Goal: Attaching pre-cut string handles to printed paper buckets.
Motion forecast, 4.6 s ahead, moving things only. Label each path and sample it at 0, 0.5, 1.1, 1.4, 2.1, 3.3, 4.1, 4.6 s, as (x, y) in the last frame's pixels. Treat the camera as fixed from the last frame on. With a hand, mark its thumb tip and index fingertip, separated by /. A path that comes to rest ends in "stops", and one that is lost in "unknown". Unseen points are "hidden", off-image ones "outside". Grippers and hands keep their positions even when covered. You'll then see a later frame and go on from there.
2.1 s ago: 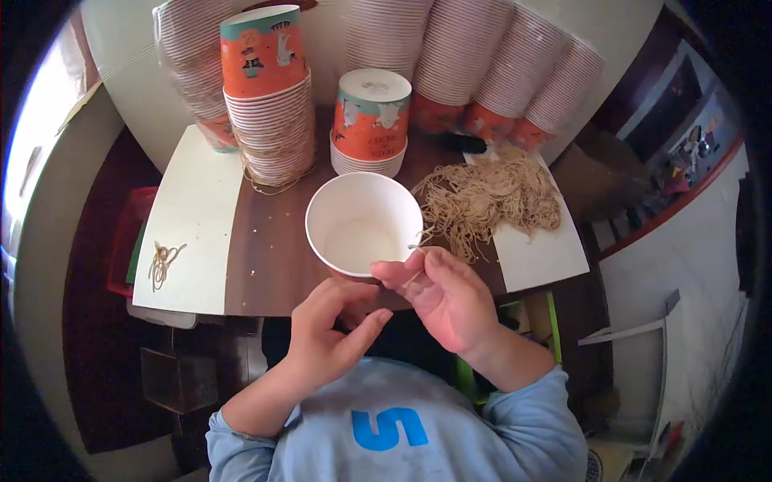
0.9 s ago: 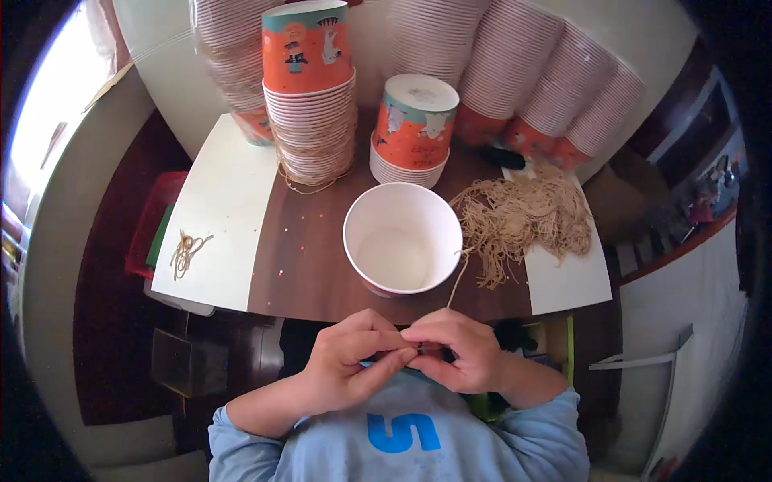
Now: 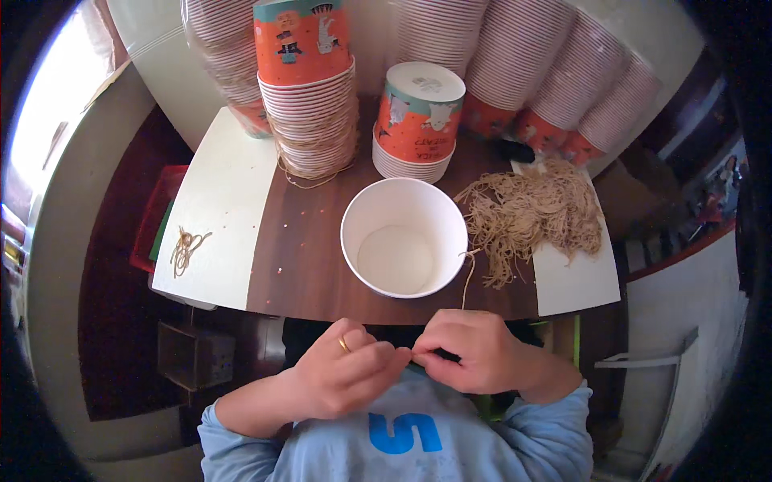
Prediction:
orange printed paper bucket: (403, 239) (404, 238) (401, 278) (402, 290) (394, 290) (407, 269) (418, 261) (417, 225)
tan string handle: (466, 289) (472, 243) (424, 349) (422, 364) (426, 360) (374, 228) (363, 239) (366, 264)
left hand: (386, 365)/(398, 359) (349, 242)/(333, 210) (360, 238)/(376, 221) (370, 238)/(376, 234) (372, 240)/(360, 230) (348, 230)/(355, 223) (349, 244)/(354, 238) (347, 275)/(351, 276)
right hand: (424, 357)/(425, 349) (435, 192)/(438, 187) (451, 247)/(451, 245) (451, 261)/(453, 257) (440, 263)/(442, 257) (374, 234)/(377, 234) (368, 236)/(372, 238) (449, 239)/(448, 229)

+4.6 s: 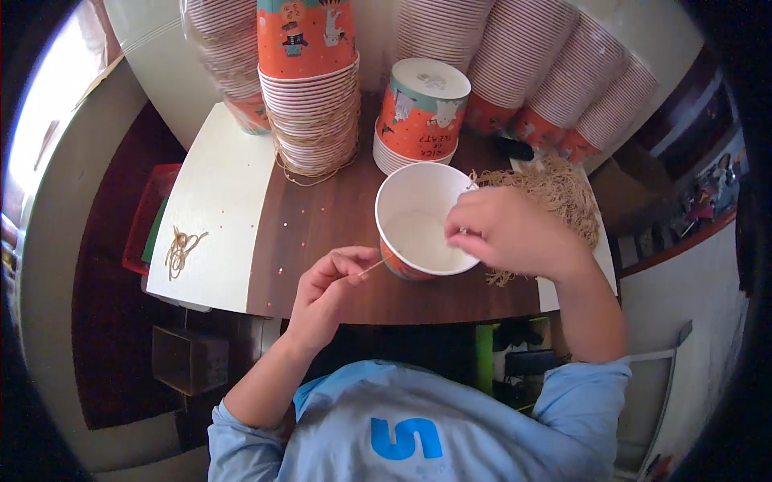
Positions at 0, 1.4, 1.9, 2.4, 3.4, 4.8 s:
orange printed paper bucket: (425, 223) (410, 242) (354, 217) (357, 216) (365, 218) (366, 213)
tan string handle: (376, 264) (384, 282) (361, 278) (348, 278) (370, 281) (362, 271)
left hand: (356, 275)/(360, 276) (366, 296)/(365, 291) (365, 290)/(358, 285) (356, 291)/(350, 287) (362, 297)/(361, 286) (375, 297)/(372, 276)
right hand: (460, 237)/(459, 227) (388, 314)/(391, 311) (383, 281)/(376, 271) (368, 285)/(353, 282) (384, 280)/(365, 278) (384, 296)/(382, 288)

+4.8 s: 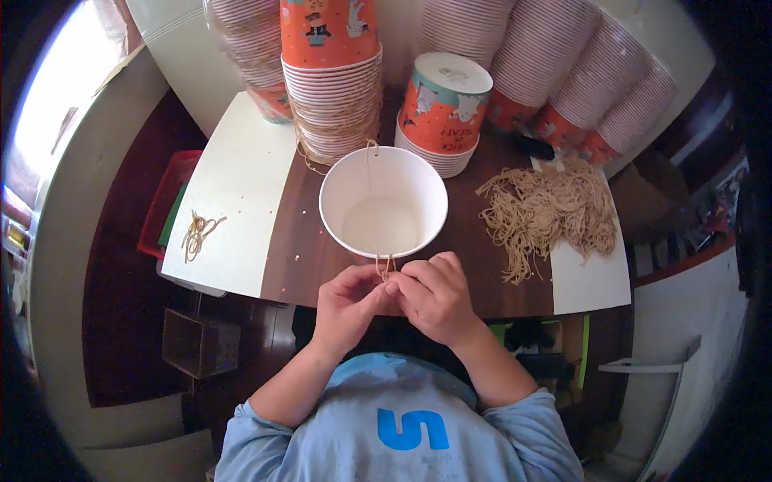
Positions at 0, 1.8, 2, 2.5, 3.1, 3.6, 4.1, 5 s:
orange printed paper bucket: (384, 202) (382, 205) (382, 204) (383, 203) (389, 202) (404, 223) (313, 229) outside
tan string handle: (378, 260) (372, 257) (375, 258) (374, 258) (347, 247) (345, 255) (337, 325) hidden
left hand: (389, 287)/(387, 266) (373, 272)/(379, 275) (377, 274)/(380, 275) (380, 288)/(375, 281) (344, 281)/(343, 284) (330, 276)/(331, 284) (236, 246)/(267, 219) outside
right hand: (398, 287)/(396, 278) (401, 283)/(402, 276) (408, 275)/(409, 270) (391, 284)/(390, 274) (397, 264)/(398, 258) (441, 204)/(454, 159) (385, 306)/(378, 265) outside

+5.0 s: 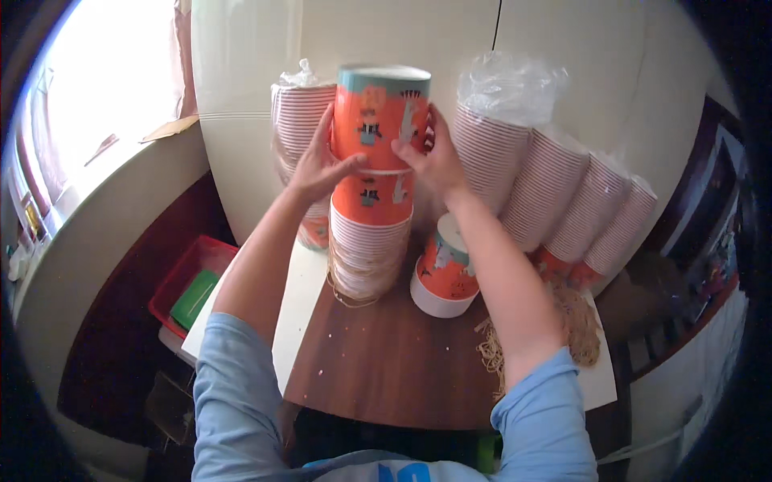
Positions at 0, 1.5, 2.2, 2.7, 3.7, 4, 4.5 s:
orange printed paper bucket: (381, 118) (374, 193) stops
orange printed paper bucket: (446, 261) (454, 259) (460, 262) (532, 198) (444, 372) (444, 365) (444, 365)
tan string handle: hidden hidden hidden hidden hidden (495, 355) (569, 282)
left hand: (367, 159)/(332, 105) (350, 290)/(309, 247) (433, 320)/(396, 292) (457, 310)/(432, 273) (371, 361)/(378, 338) (370, 360)/(364, 332) (445, 331)/(447, 316)
right hand: (393, 143)/(423, 108) (456, 244)/(468, 213) (475, 264)/(484, 246) (569, 223)/(584, 210) (489, 367)/(488, 363) (498, 353)/(498, 349) (569, 268)/(562, 279)

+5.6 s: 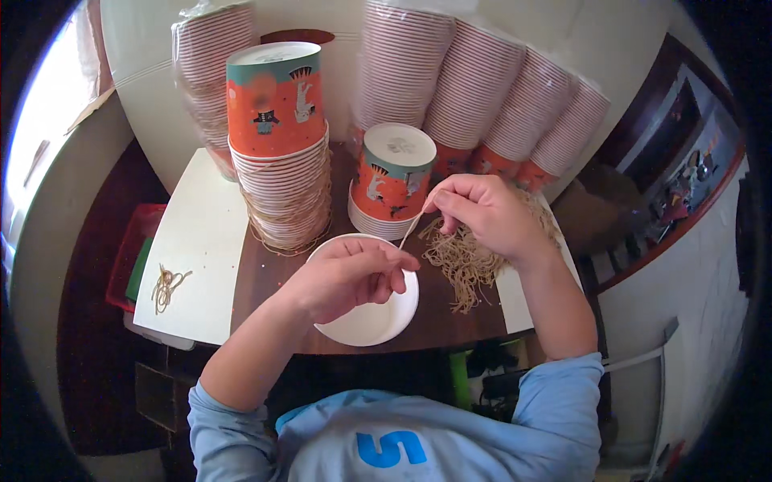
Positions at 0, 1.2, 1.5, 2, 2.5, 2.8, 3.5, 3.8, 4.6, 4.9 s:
orange printed paper bucket: (365, 307) (365, 307) (365, 307) (365, 307) (365, 307) (366, 298) (377, 303) (376, 304) (382, 282) (366, 255)
tan string handle: (410, 229) (403, 317) (393, 325) (395, 326) (395, 335) (405, 308) (350, 278) (342, 273) (331, 281) (332, 286)
left hand: (391, 254)/(411, 263) (395, 318)/(397, 335) (387, 330)/(394, 339) (384, 322)/(392, 337) (385, 346)/(390, 335) (371, 276)/(378, 250) (324, 273)/(331, 271) (320, 269)/(329, 268) (323, 289)/(326, 283) (318, 296)/(318, 291)
right hand: (436, 195)/(426, 209) (402, 332)/(389, 293) (401, 332)/(399, 320) (407, 327)/(405, 320) (409, 342)/(406, 332) (416, 309)/(416, 305) (353, 280)/(355, 281) (346, 273)/(349, 277) (336, 277)/(338, 280) (336, 284)/(339, 284)

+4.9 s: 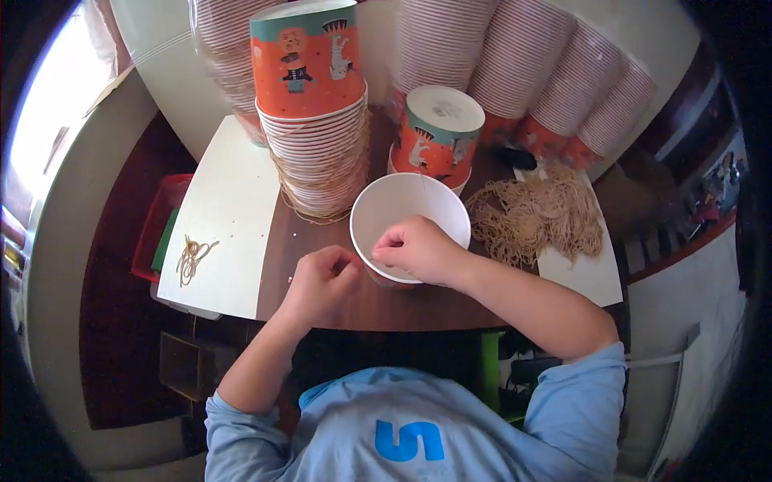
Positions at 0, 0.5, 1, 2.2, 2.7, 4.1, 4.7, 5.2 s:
orange printed paper bucket: (409, 227) (409, 224) (395, 232) (397, 232) (352, 219) (341, 225) stops
tan string handle: (370, 258) (372, 263) (349, 276) (377, 286) (368, 282) (362, 286) stops
left hand: (355, 268)/(354, 263) (367, 271)/(364, 260) (329, 291)/(329, 295) (369, 303)/(374, 286) (362, 288)/(366, 290) (358, 299)/(360, 292) (352, 296)/(350, 288) (358, 289)/(359, 287)
right hand: (375, 257)/(378, 256) (375, 257)/(377, 259) (455, 252)/(456, 243) (381, 309)/(379, 302) (370, 288)/(362, 279) (374, 283)/(365, 286) (371, 278)/(362, 277) (371, 285)/(372, 284)

